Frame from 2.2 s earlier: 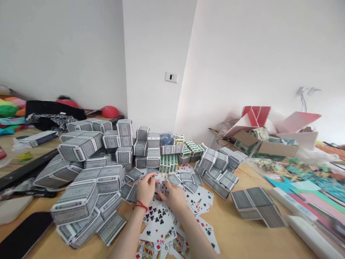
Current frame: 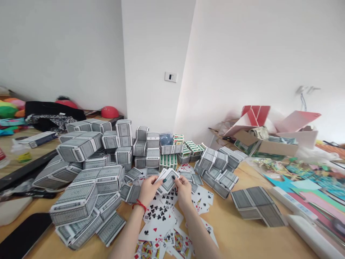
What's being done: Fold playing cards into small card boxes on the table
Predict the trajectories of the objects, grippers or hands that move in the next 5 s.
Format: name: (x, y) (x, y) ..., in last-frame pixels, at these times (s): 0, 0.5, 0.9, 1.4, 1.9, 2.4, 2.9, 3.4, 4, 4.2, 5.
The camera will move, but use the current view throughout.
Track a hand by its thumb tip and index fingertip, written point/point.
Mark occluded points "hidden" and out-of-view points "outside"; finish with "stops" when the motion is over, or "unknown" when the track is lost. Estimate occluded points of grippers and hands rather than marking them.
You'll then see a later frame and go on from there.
pair of playing cards (folded box piece): (169, 180) (176, 176) (161, 181) (165, 179) (167, 177) (165, 178) (167, 190) (165, 181) (167, 180) stops
gray-backed playing card: hidden (164, 177) (160, 198) stops
left hand: (164, 180)/(164, 181) (160, 178)/(161, 177) (150, 173)/(151, 179) (161, 178)/(161, 177) (156, 176)/(158, 172) (158, 182)/(161, 182) (159, 186)/(160, 188) (163, 180)/(164, 180) (162, 179)/(162, 177) (164, 182)/(160, 191) (166, 182)/(167, 180)
right hand: (175, 177)/(176, 180) (183, 174)/(183, 179) (168, 181)/(167, 182) (173, 178)/(170, 179) (176, 177)/(173, 177) (176, 178)/(173, 182) (167, 186)/(175, 189) (168, 183)/(170, 177) (173, 180)/(172, 176) (175, 179)/(175, 173) (173, 178)/(172, 180)

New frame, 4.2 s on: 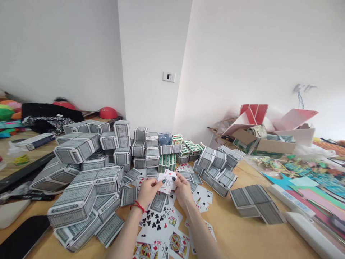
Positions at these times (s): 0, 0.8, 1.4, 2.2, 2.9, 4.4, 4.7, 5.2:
left hand: (163, 182)/(159, 192) (165, 182)/(166, 180) (161, 180)/(161, 179) (160, 183)/(161, 181) (161, 183)/(162, 182) (161, 180)/(162, 183) (163, 179)/(162, 181) (164, 182)/(162, 185)
right hand: (174, 179)/(174, 173) (172, 178)/(171, 180) (167, 180)/(167, 179) (167, 182)/(168, 183) (166, 184)/(167, 185) (170, 181)/(168, 184) (172, 177)/(168, 181) (171, 179)/(170, 187)

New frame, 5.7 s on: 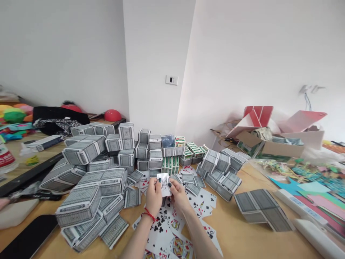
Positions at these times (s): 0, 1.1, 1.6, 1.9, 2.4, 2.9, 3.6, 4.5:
pair of playing cards (folded box piece): (164, 184) (168, 189) (169, 189) (169, 191) (164, 189) (164, 191) (164, 183) (162, 197)
left hand: (159, 182)/(159, 185) (165, 185)/(168, 181) (164, 185)/(168, 182) (163, 186)/(166, 187) (166, 188)/(167, 183) (162, 182)/(162, 189) (163, 182)/(162, 183) (165, 187)/(165, 190)
right hand: (169, 184)/(166, 182) (172, 186)/(171, 183) (172, 187)/(172, 185) (173, 184)/(168, 184) (169, 184)/(169, 186) (168, 186)/(168, 187) (171, 183)/(172, 185) (167, 189)/(169, 192)

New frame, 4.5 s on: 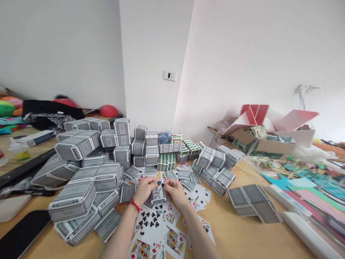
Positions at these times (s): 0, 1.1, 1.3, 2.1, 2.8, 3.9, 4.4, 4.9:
pair of playing cards (folded box piece): (158, 192) (163, 187) (161, 186) (162, 184) (163, 186) (160, 183) (165, 183) (166, 177)
left hand: (161, 183)/(161, 185) (160, 184)/(159, 184) (160, 182)/(159, 182) (158, 180)/(162, 178) (160, 181)/(164, 179) (155, 177)/(158, 174) (160, 178)/(162, 175) (157, 174)/(157, 173)
right hand: (164, 185)/(165, 187) (168, 180)/(168, 183) (167, 181)/(167, 181) (168, 182)/(169, 181) (165, 180)/(165, 184) (163, 182)/(160, 182) (169, 176)/(162, 178) (172, 174)/(162, 178)

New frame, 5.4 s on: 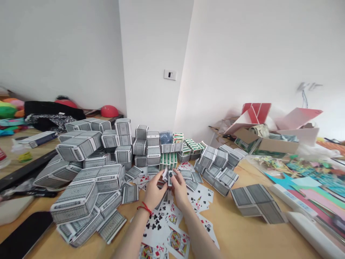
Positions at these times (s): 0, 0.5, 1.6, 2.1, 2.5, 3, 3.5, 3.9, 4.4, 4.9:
left hand: (166, 184)/(167, 172) (165, 188)/(165, 175) (165, 187)/(166, 172) (163, 177)/(167, 177) (165, 182)/(165, 176) (169, 187)/(168, 174) (165, 187)/(165, 172) (164, 189)/(166, 173) stops
right hand: (172, 176)/(173, 170) (170, 177)/(170, 172) (164, 181)/(169, 175) (166, 183)/(172, 173) (165, 186)/(170, 169) (171, 179)/(172, 168) (171, 180)/(170, 173) (171, 177)/(171, 185) stops

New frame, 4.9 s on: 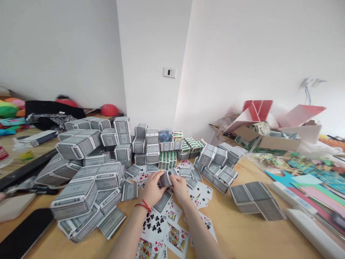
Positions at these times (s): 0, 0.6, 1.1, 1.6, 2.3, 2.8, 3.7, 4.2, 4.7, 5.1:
pair of playing cards (folded box piece): (165, 179) (166, 180) (163, 177) (165, 178) (162, 178) (160, 179) (174, 171) (174, 175) (174, 175) hidden
gray-backed playing card: (163, 201) (163, 201) (163, 201) (163, 201) (163, 201) (163, 201) (163, 201) (150, 204) (155, 195) (164, 184)
left hand: (163, 187)/(166, 173) (164, 187)/(166, 173) (161, 184)/(163, 171) (160, 185)/(166, 171) (160, 175)/(161, 177) (154, 172)/(157, 180) (147, 169)/(152, 184) (143, 168)/(149, 179) (148, 168)/(152, 178) (161, 177)/(159, 185)
right hand: (171, 174)/(172, 184) (171, 174)/(172, 185) (168, 177)/(167, 183) (169, 176)/(165, 177) (166, 177)/(165, 180) (163, 178)/(163, 181) (178, 174)/(177, 171) (152, 214)/(152, 190) (163, 183)/(165, 187) (178, 174)/(177, 179)

